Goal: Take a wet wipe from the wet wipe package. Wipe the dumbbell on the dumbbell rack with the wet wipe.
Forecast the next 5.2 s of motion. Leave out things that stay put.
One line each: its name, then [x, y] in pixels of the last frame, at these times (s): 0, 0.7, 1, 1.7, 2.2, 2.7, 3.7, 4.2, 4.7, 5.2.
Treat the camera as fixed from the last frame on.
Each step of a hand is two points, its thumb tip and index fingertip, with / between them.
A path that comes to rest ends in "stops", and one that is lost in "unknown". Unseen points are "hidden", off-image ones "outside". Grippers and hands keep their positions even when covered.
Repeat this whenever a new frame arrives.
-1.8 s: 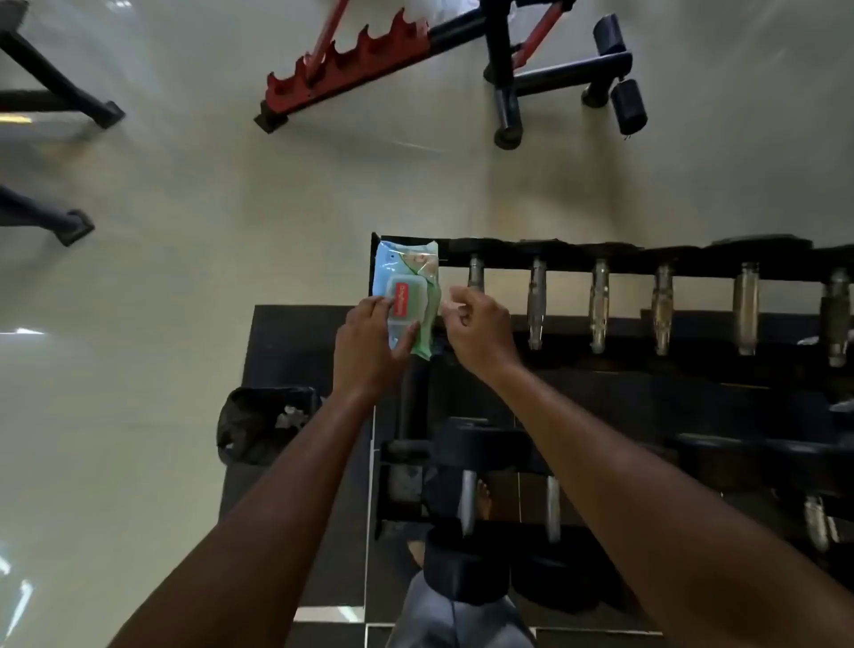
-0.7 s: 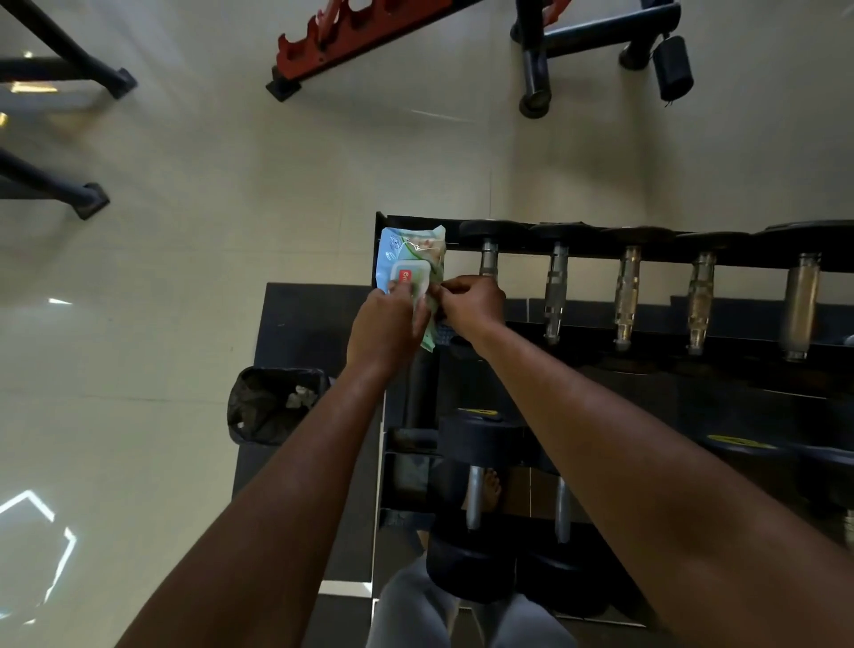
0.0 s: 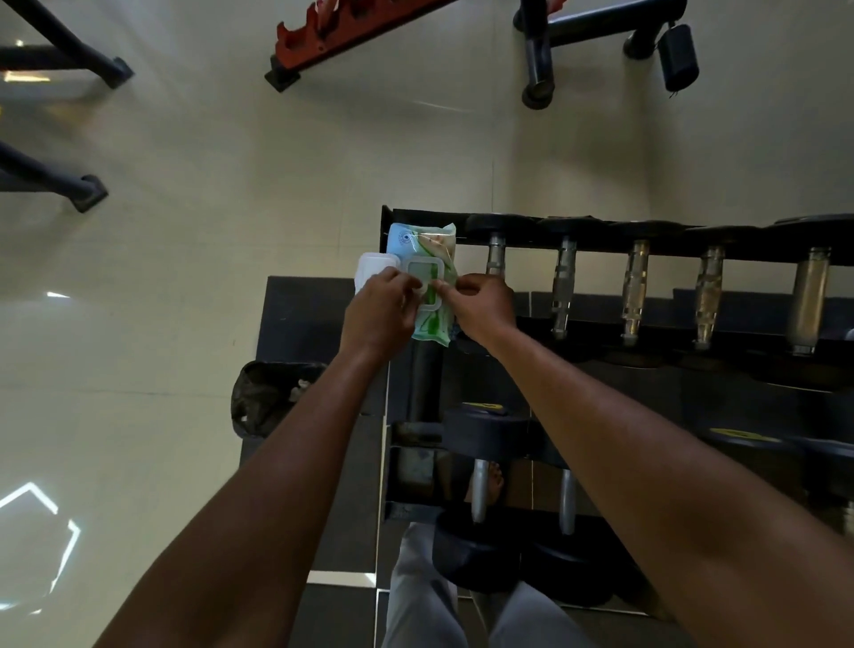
white wet wipe: hidden hidden hidden [415, 274] [402, 255] [425, 261] [541, 311] [507, 301] [500, 319] [474, 325]
left hand: [419, 295]/[414, 286] [419, 294]/[415, 285] [410, 282]/[411, 283] [421, 275]/[416, 277] [393, 248]/[400, 255] [402, 217]/[409, 227] [487, 357]/[483, 344] [484, 360]/[480, 352] [494, 353]/[470, 360] [492, 350]/[455, 346]
right hand: [439, 283]/[446, 289] [438, 283]/[443, 290] [435, 283]/[444, 291] [435, 283]/[443, 291] [436, 284]/[446, 296] [423, 305]/[442, 252] [569, 296]/[565, 289] [506, 299]/[511, 286] [497, 324]/[502, 312] [476, 326]/[478, 311]

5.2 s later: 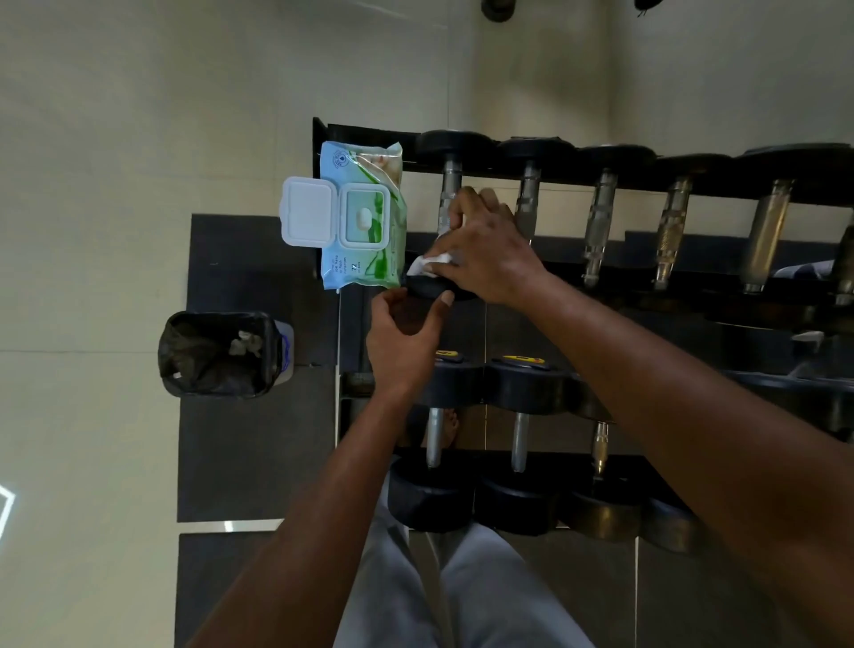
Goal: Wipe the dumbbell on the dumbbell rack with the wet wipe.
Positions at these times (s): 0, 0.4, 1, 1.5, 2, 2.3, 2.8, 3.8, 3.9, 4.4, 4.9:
white wet wipe: [427, 266] [443, 264] [465, 262] [449, 267] [447, 258] [440, 236] [447, 166] [453, 244] [450, 249] [422, 177] [423, 209]
left hand: [446, 294]/[406, 290] [447, 295]/[408, 290] [448, 295]/[406, 289] [446, 296]/[404, 290] [450, 293]/[411, 288] [450, 292]/[412, 282] [451, 295]/[421, 275] [443, 295]/[416, 280] stops
right hand: [428, 266]/[431, 250] [450, 270]/[450, 259] [472, 268]/[463, 255] [458, 270]/[450, 259] [446, 269]/[462, 256] [443, 244]/[457, 241] [452, 168]/[463, 174] [452, 244]/[462, 246] [449, 254]/[458, 255] [426, 164]/[426, 160] [431, 189]/[426, 188]

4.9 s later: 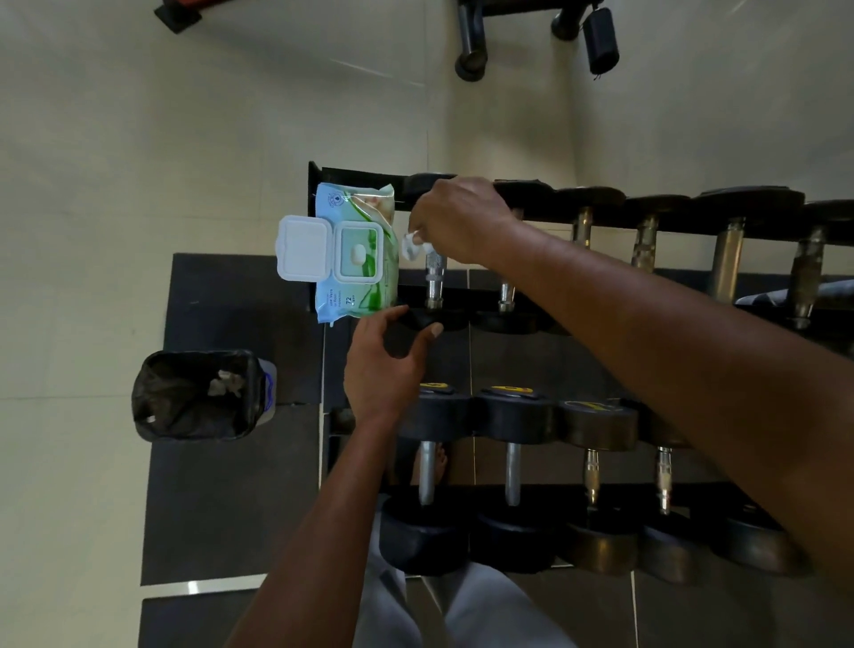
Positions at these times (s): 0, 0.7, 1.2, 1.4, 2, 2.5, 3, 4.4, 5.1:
white wet wipe: [415, 244] [438, 278] [438, 224] [439, 220] [430, 211] [418, 263] [428, 294] [411, 224] [408, 294]
left hand: [434, 323]/[406, 309] [450, 328]/[406, 328] [458, 324]/[425, 321] [447, 318]/[425, 320] [456, 318]/[429, 317] [432, 326]/[383, 328] [433, 323]/[397, 316] stops
right hand: [422, 225]/[417, 225] [434, 265]/[435, 253] [446, 211]/[446, 201] [451, 206]/[449, 195] [447, 204]/[448, 197] [426, 259]/[427, 246] [429, 292]/[439, 285] [424, 211]/[416, 205] [406, 298]/[405, 292]

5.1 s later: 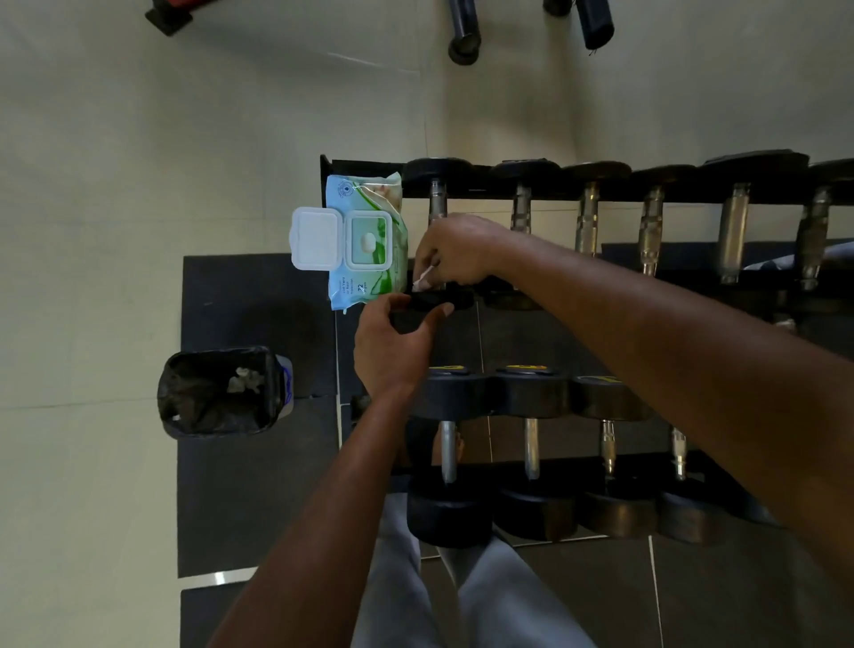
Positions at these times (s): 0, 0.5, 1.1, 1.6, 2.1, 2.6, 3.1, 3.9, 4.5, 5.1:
white wet wipe: [423, 278] [533, 263] [518, 279] [510, 272] [531, 277] [510, 274] [516, 192] [535, 220] [531, 261] [508, 209]
left hand: [449, 303]/[412, 299] [528, 310]/[493, 308] [548, 298]/[508, 292] [548, 298]/[506, 292] [550, 299]/[507, 291] [549, 297]/[506, 288] [551, 296]/[505, 289] [553, 297]/[510, 290] [549, 298]/[507, 290] [548, 297]/[503, 292]
right hand: [422, 282]/[420, 277] [540, 256]/[540, 247] [529, 284]/[522, 273] [507, 275]/[507, 269] [543, 280]/[535, 272] [520, 276]/[518, 267] [529, 191]/[533, 194] [528, 198]/[528, 202] [528, 257]/[533, 257] [529, 194]/[502, 188]

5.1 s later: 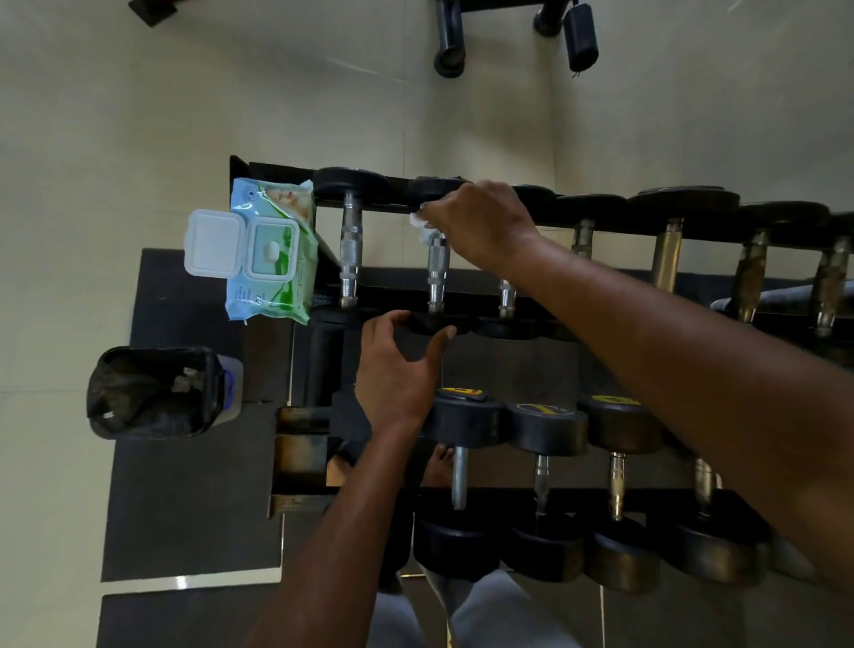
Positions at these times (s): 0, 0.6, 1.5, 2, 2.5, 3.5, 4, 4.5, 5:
white wet wipe: [423, 227] [421, 265] [433, 233] [418, 230] [428, 291] [444, 221] [413, 221] [411, 283] [428, 288]
left hand: [451, 324]/[409, 315] [449, 326]/[408, 316] [427, 322]/[432, 332] [414, 325]/[400, 342] [443, 328]/[404, 317] [443, 324]/[405, 314] [441, 324]/[401, 312] [444, 327]/[392, 317] [444, 335]/[398, 323]
right hand: [444, 214]/[418, 205] [420, 257]/[419, 257] [447, 221]/[445, 212] [434, 224]/[430, 217] [446, 303]/[440, 291] [448, 220]/[455, 226] [435, 214]/[416, 217] [419, 278]/[409, 277] [432, 284]/[427, 273]

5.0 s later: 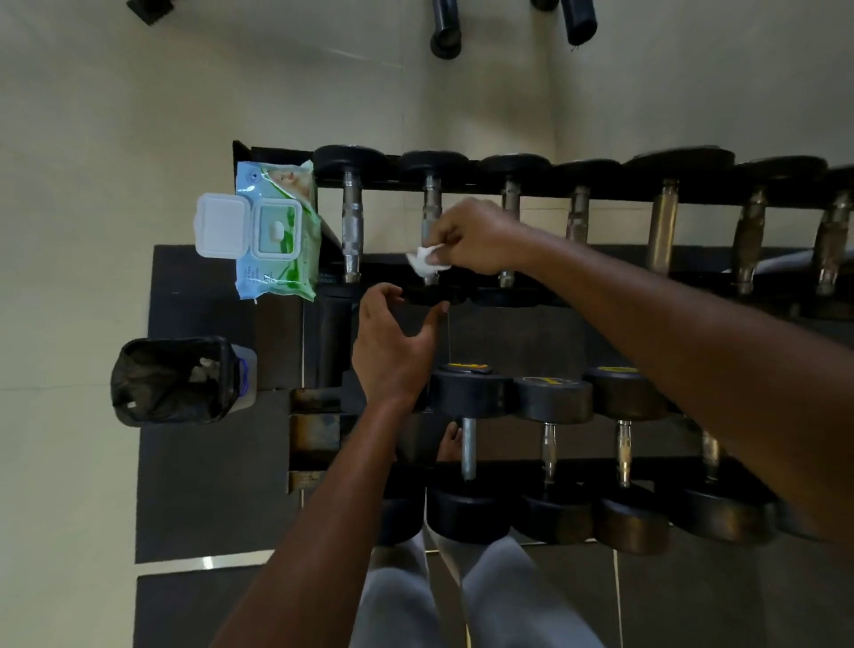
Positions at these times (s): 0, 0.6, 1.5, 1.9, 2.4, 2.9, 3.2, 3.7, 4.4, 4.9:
white wet wipe: [426, 261] [531, 261] [516, 275] [501, 268] [505, 223] [513, 191] [523, 204] [520, 224] [511, 265] [485, 197]
left hand: [443, 304]/[399, 296] [518, 303]/[490, 297] [519, 308]/[485, 295] [516, 307]/[483, 295] [515, 307]/[484, 292] [515, 305]/[482, 292] [516, 304]/[484, 293] [512, 305]/[485, 299] stops
right hand: [429, 256]/[425, 247] [532, 281]/[520, 248] [525, 279]/[521, 274] [502, 273]/[511, 260] [506, 221]/[510, 227] [514, 187]/[515, 197] [523, 200]/[519, 199] [521, 216]/[521, 223] [505, 266]/[509, 264] [512, 185]/[476, 178]

